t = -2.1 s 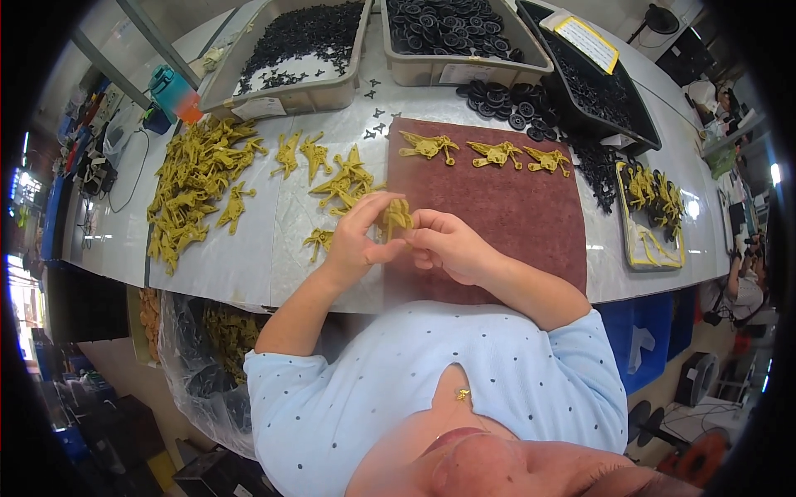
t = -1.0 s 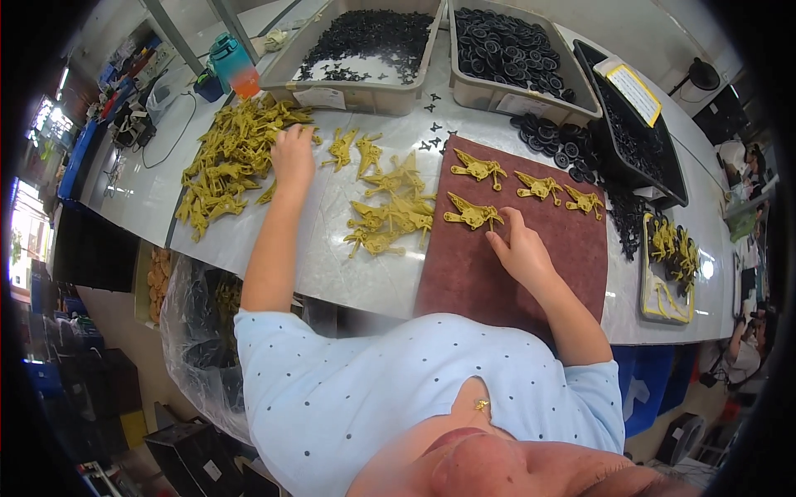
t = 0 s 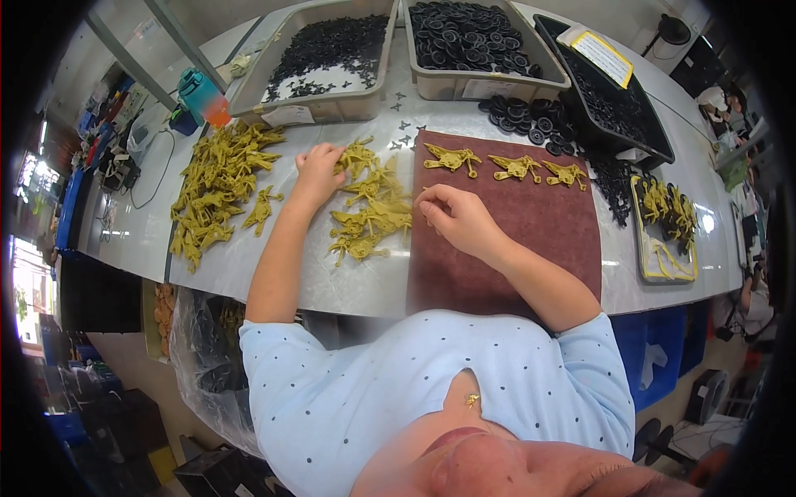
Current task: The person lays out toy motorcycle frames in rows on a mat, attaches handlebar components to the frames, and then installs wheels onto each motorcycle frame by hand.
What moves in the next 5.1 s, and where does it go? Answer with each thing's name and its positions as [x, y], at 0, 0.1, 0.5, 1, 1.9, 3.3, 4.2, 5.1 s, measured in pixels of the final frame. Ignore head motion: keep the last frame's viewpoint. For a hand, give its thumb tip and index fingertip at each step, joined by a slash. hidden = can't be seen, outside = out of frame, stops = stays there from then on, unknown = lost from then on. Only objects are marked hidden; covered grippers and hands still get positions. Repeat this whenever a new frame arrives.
yellow toy motorcycle frame: [352, 157] [356, 161] [405, 229] [464, 233] [504, 205] [514, 211] stops
yellow toy motorcycle frame: [261, 209] [261, 209] [261, 209] [261, 209] [261, 209] [428, 208] [559, 218] [562, 218]
left hand: [345, 176]/[346, 151] [352, 181]/[351, 153] [400, 220]/[397, 205] [453, 261]/[479, 208] [370, 221]/[345, 190] [414, 224]/[416, 190] [279, 157]/[280, 147] [363, 204]/[374, 188]
right hand: [424, 206]/[422, 203] [421, 200]/[416, 201] [411, 241]/[414, 226] [466, 248]/[467, 235] [528, 211]/[524, 216] [490, 226]/[480, 212] [567, 208]/[581, 188] [446, 236]/[428, 220]

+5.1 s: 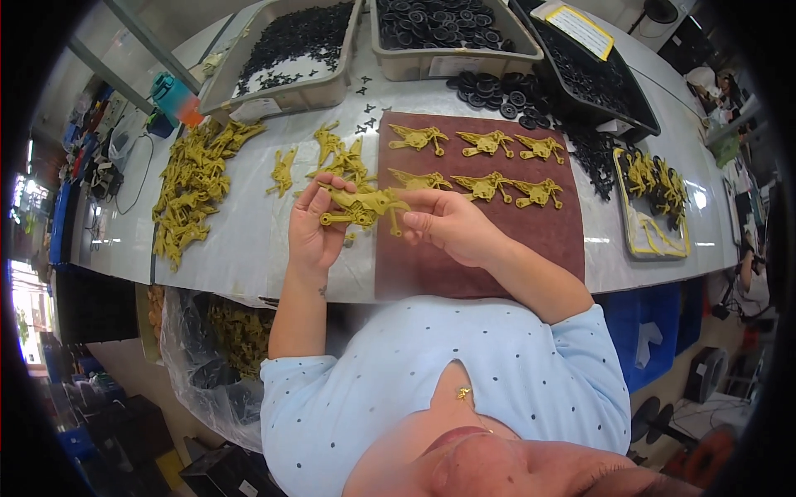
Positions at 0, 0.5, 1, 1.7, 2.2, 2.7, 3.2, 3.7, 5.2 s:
yellow toy motorcycle frame: [364, 206] [391, 232] [414, 227] [422, 248] stops
yellow toy motorcycle frame: hidden hidden hidden hidden [241, 132] [270, 155] [419, 214] [443, 252] [487, 234]
left hand: [319, 192]/[330, 174] [409, 256]/[389, 196] [342, 240]/[334, 206] [284, 172]/[265, 153] [241, 148]/[226, 121] [273, 170]/[263, 144] [427, 254]/[418, 194] [462, 292]/[448, 229] [246, 127]/[241, 126]
right hand: [406, 218]/[389, 202] [402, 246]/[398, 242] [431, 245]/[429, 245] [448, 248]/[455, 223] [452, 248]/[455, 236] [434, 241]/[431, 230] [427, 232]/[422, 231] [457, 267]/[449, 267] [515, 242]/[523, 233]

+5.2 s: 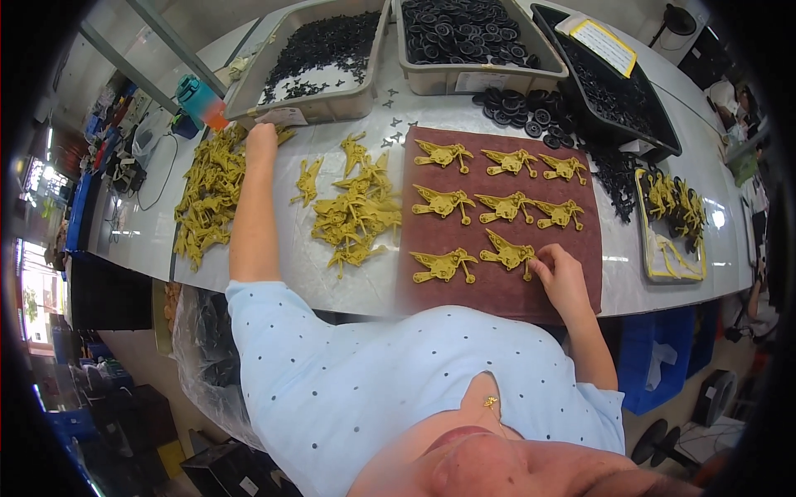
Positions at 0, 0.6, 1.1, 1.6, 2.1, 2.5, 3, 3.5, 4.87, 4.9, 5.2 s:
yellow toy motorcycle frame: [279, 135] [408, 222] [554, 271] [591, 261] [565, 265] [572, 265] stops
small black toy handlebar: hidden hidden hidden hidden hidden hidden hidden hidden [583, 169] [582, 166] [569, 159]
left hand: [273, 133]/[268, 131] [403, 173]/[404, 156] [521, 293]/[533, 296] [505, 269]/[524, 233] [508, 283]/[523, 251] [509, 242]/[522, 212] [499, 228]/[515, 200] [561, 196]/[566, 169] [554, 193]/[562, 179] stops
right hand: [536, 262]/[545, 254] [494, 232]/[494, 204] [557, 277]/[572, 274] [600, 253]/[605, 243] [573, 258]/[581, 244] [567, 224]/[556, 204] [602, 204]/[597, 188] [604, 180]/[605, 172] [584, 171]/[582, 164] [584, 168]/[581, 161] [571, 160]/[569, 155]

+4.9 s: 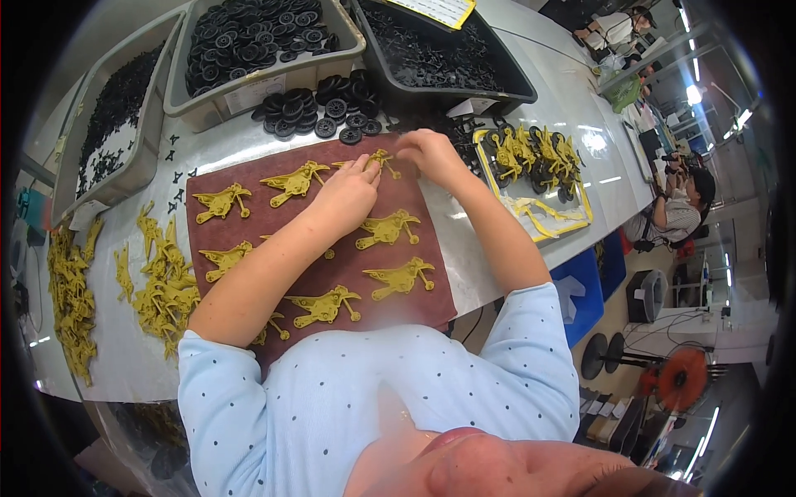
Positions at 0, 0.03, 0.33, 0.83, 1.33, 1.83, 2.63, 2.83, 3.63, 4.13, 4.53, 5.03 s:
small black toy handlebar: [396, 154] [392, 152] [375, 148] [373, 147] [376, 147] [374, 151] [381, 147] stops
left hand: [365, 193]/[374, 172] [365, 193]/[374, 172] [365, 193]/[376, 172] [367, 195]/[375, 172] [362, 193]/[369, 172] [361, 193]/[368, 172] [358, 194]/[362, 179] [348, 193]/[354, 171] [323, 209]/[311, 177] [323, 209]/[313, 178] [323, 209]/[312, 178] [315, 204]/[312, 177]
right hand: [401, 154]/[398, 146] [401, 150]/[397, 142] [384, 145]/[381, 140] [385, 148]/[382, 146] [387, 148]/[386, 145] [375, 154]/[380, 149] [402, 167]/[416, 163] [422, 160]/[421, 161] [317, 147]/[320, 142] [312, 153]/[312, 149] [320, 152]/[316, 154] [413, 116]/[401, 113]

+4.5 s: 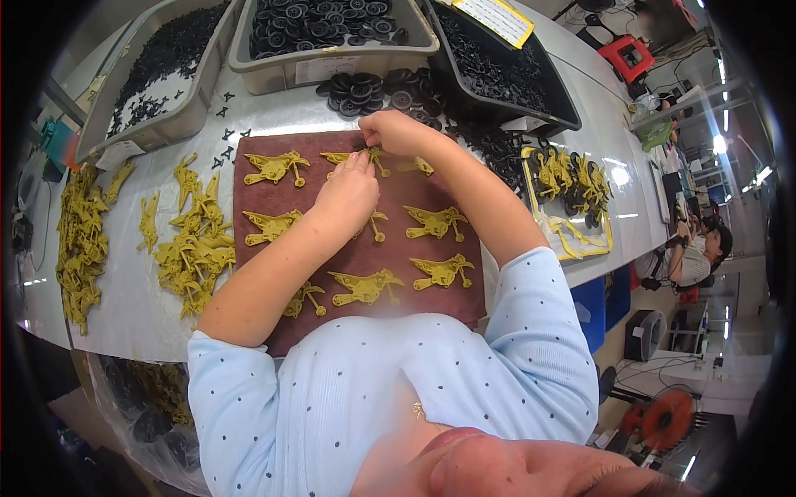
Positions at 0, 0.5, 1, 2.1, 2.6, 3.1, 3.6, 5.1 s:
metal tray with yellow tape strips: [567, 204] [567, 204] [567, 204] [567, 204] [567, 204] [567, 204] [567, 204] [610, 236]
left hand: [372, 195]/[367, 162] [365, 188]/[366, 162] [312, 198]/[304, 159] [313, 208]/[291, 167] [314, 204]/[291, 166] [314, 203]/[292, 168] [315, 196]/[295, 162] [278, 194]/[267, 166]
right hand: [376, 139]/[372, 140] [473, 123]/[462, 117] [491, 182]/[492, 182] [300, 146]/[300, 142] [303, 148]/[300, 147] [295, 155]/[305, 147] [291, 154]/[302, 145] [568, 244]/[571, 245]

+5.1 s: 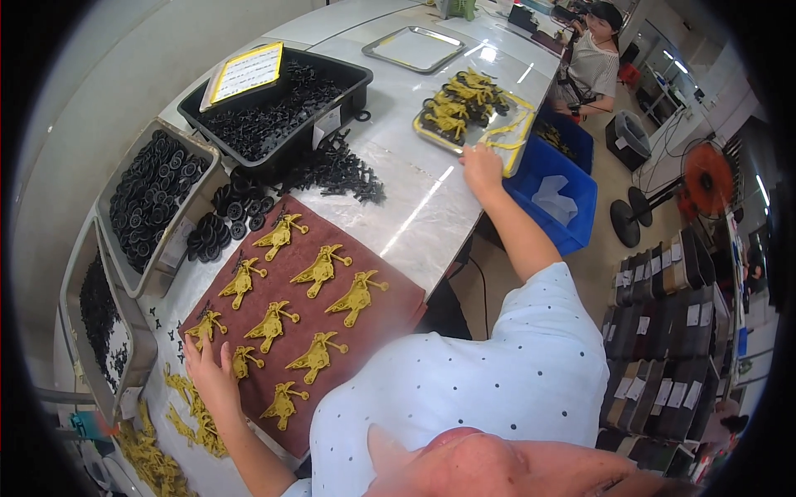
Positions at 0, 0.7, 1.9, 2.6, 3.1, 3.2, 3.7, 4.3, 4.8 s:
small black toy handlebar: hidden hidden hidden hidden hidden [331, 190] [329, 192] [322, 232] [322, 249]
metal tray with yellow tape strips: [475, 122] [506, 82] [494, 80] stops
metal tray with white liner: [413, 50] [413, 50] [418, 86] [441, 144] stops
left hand: [222, 347]/[203, 336] [232, 359]/[213, 347] [260, 346]/[242, 332] [302, 297]/[288, 273] [346, 296]/[325, 269] [350, 296]/[328, 269] [351, 295]/[330, 268] stops
right hand: [462, 160]/[467, 158] [495, 99]/[499, 96] [449, 119]/[457, 115] [467, 199]/[474, 193] [365, 188]/[359, 184] [343, 190]/[338, 187] [332, 189]/[330, 181] [327, 230]/[317, 231] [329, 242]/[322, 242]

